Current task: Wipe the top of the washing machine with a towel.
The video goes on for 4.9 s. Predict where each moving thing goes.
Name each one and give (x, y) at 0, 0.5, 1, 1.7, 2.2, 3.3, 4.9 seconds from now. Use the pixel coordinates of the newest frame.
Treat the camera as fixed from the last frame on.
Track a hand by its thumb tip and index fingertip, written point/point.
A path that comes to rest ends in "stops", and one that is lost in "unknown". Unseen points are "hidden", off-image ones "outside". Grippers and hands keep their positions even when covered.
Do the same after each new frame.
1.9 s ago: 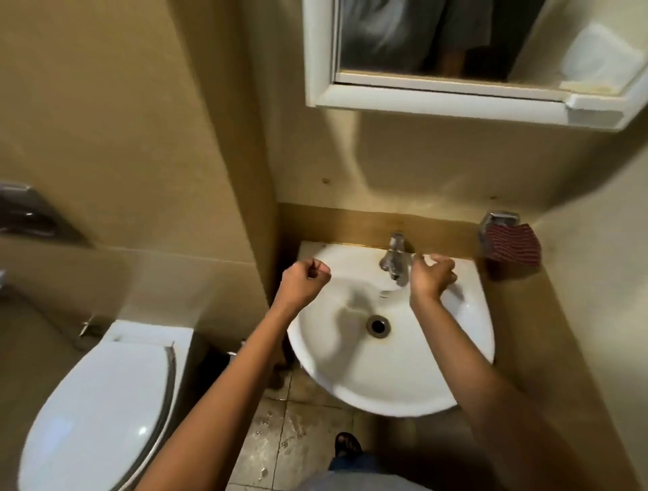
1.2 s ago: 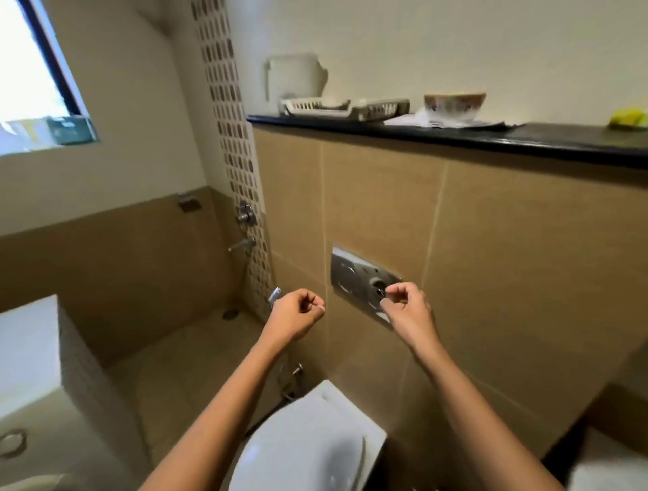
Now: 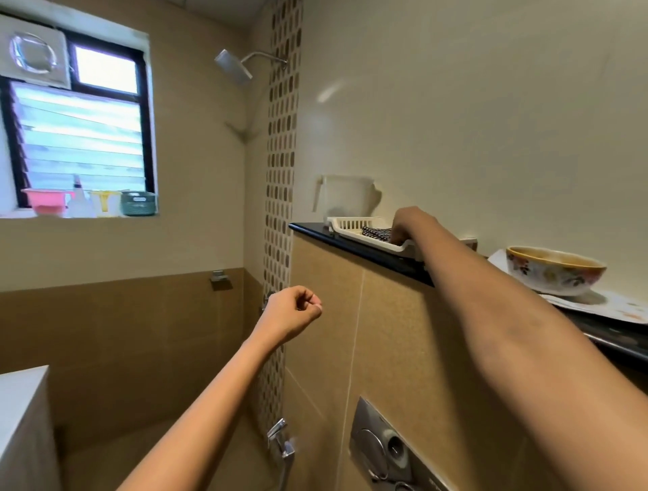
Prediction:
black and white checkered towel: (378, 234) (376, 207) (80, 320) outside outside outside outside
left hand: (319, 307)/(321, 305) (253, 323)/(256, 321) (13, 369)/(59, 378) outside outside outside outside
right hand: (389, 246)/(400, 234) (397, 189)/(401, 182) (104, 296)/(111, 301) outside outside outside outside

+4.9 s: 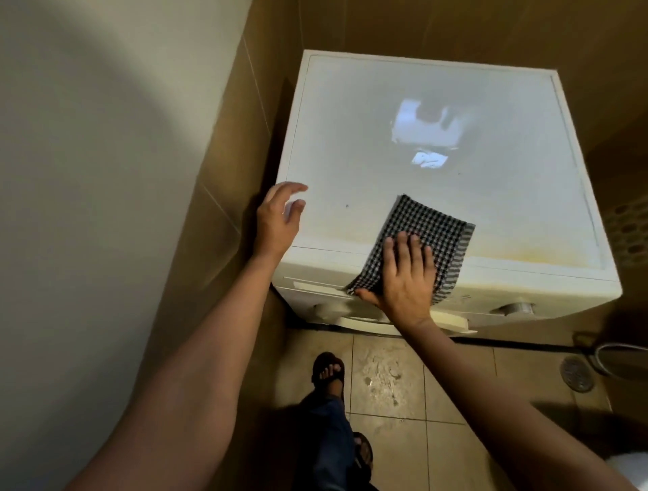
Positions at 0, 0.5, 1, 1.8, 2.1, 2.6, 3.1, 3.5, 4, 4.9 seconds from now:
black and white checkered towel: (417, 248) (312, 261) (342, 275) (391, 297) (326, 248) (410, 261) (360, 218) (431, 232) (374, 174) (425, 170)
left hand: (298, 201)/(302, 191) (285, 194)/(295, 177) (286, 196)/(298, 181) (286, 194)/(297, 180) (286, 194)/(296, 181) (287, 196)/(298, 183) (287, 195)/(294, 177) (304, 197)/(303, 186) (304, 193)/(293, 173) (318, 192)/(302, 182)
right hand: (358, 288)/(396, 239) (281, 289)/(276, 261) unknown

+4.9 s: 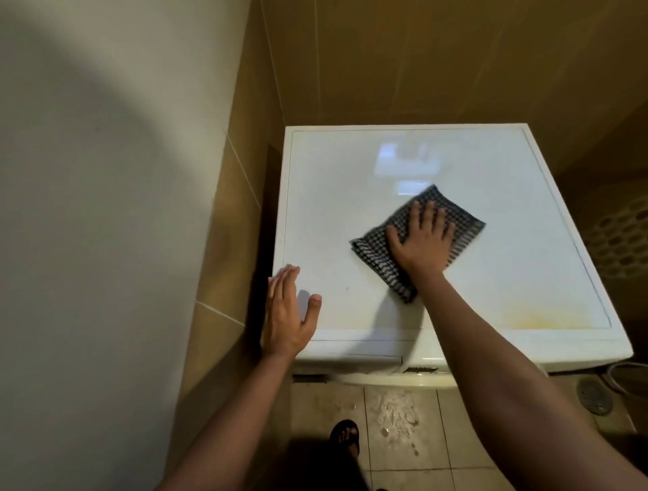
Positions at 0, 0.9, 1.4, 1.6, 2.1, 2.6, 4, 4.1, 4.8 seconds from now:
black and white checkered towel: (417, 241) (538, 268) (366, 253) (388, 294) (518, 223) (361, 243) (407, 229) (456, 210) (344, 153)
left hand: (317, 289)/(298, 270) (333, 250)/(313, 235) (331, 243)/(312, 227) (325, 240)/(308, 227) (316, 234)/(292, 212) (319, 230)/(300, 218) (317, 232)/(303, 224) (318, 230)/(304, 223) (319, 225)/(301, 219)
right hand: (390, 228)/(419, 206) (518, 246)/(547, 232) (343, 248)/(353, 218) (369, 294)/(368, 261) (501, 203)/(532, 192) (340, 242)/(343, 214) (395, 217)/(398, 197) (444, 194)/(452, 178) (332, 136)/(345, 119)

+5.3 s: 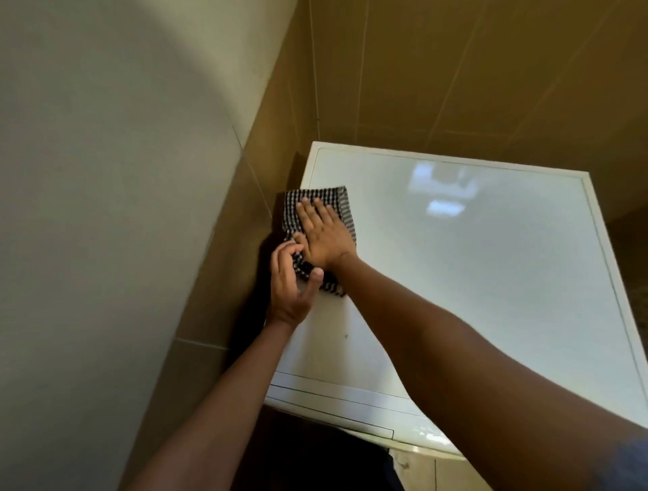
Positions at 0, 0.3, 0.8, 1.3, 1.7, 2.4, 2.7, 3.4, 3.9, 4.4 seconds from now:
black and white checkered towel: (319, 236) (308, 303) (312, 371) (480, 403) (604, 403) (400, 297) (394, 372) (510, 256) (330, 212) (385, 214)
left hand: (319, 263)/(303, 250) (274, 288)/(276, 281) (290, 318)/(286, 313) (360, 348)/(342, 327) (367, 346)/(346, 319) (347, 330)/(325, 312) (316, 314)/(296, 308) (309, 231)/(305, 216) (302, 220)/(293, 207) (311, 227)/(304, 212)
right hand: (297, 231)/(302, 202) (281, 300)/(284, 265) (281, 390)/(283, 347) (469, 392)/(482, 350) (603, 377)/(630, 353) (384, 282)/(408, 254) (374, 363)/(387, 318) (491, 234)/(533, 223) (309, 202)/(326, 177) (373, 200)/(389, 179)

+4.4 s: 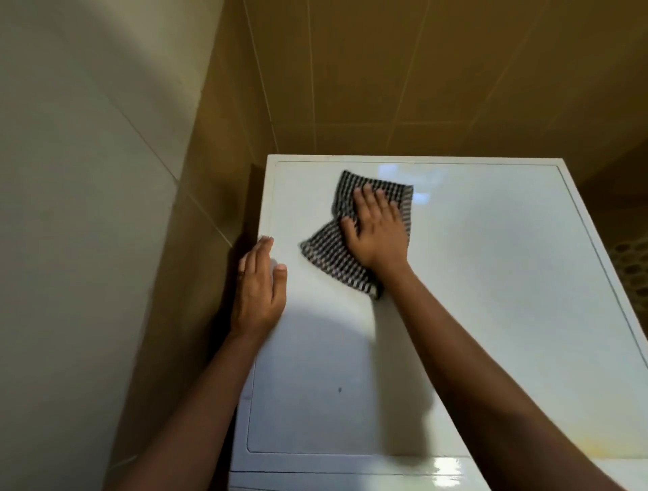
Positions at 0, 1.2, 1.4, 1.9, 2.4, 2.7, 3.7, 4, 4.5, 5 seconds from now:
black and white checkered towel: (362, 231) (275, 417) (288, 429) (535, 428) (581, 335) (552, 264) (470, 196) (533, 191) (513, 253) (341, 265)
left hand: (279, 261)/(269, 241) (275, 306)/(275, 289) (300, 334)/(298, 313) (382, 327)/(376, 306) (398, 258)/(393, 243) (398, 255)/(393, 241) (392, 250)/(388, 247) (392, 249)/(388, 245) (385, 247)/(381, 244) (271, 256)/(259, 246)
right hand: (347, 217)/(361, 190) (224, 439)/(241, 390) (245, 477)/(253, 426) (525, 405)/(543, 362) (568, 309)/(605, 288) (541, 241)/(579, 225) (459, 182)/(464, 157) (532, 169)/(558, 154) (496, 236)/(528, 217) (313, 256)/(341, 216)

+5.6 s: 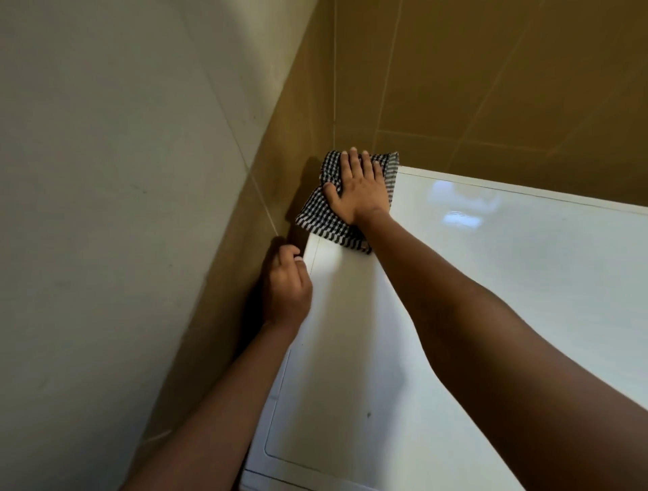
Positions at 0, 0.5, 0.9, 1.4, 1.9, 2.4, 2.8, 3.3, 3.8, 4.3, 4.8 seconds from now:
black and white checkered towel: (349, 199) (334, 265) (294, 395) (330, 466) outside outside outside (568, 254) (405, 245) (319, 369) (342, 475)
left hand: (295, 256)/(297, 253) (290, 268)/(290, 267) (278, 305)/(277, 296) (305, 383)/(307, 366) (376, 421)/(381, 398) (440, 382)/(436, 357) (457, 318)/(450, 291) (462, 312)/(454, 286) (342, 305)/(329, 290) (276, 396)/(270, 374) outside/(295, 455)
right hand: (328, 182)/(347, 152) (305, 256)/(319, 219) (253, 397)/(273, 340) outside/(299, 458) outside/(511, 472) outside outside (546, 234)/(581, 210) (377, 237)/(400, 201) (283, 384)/(291, 320) outside/(317, 439)

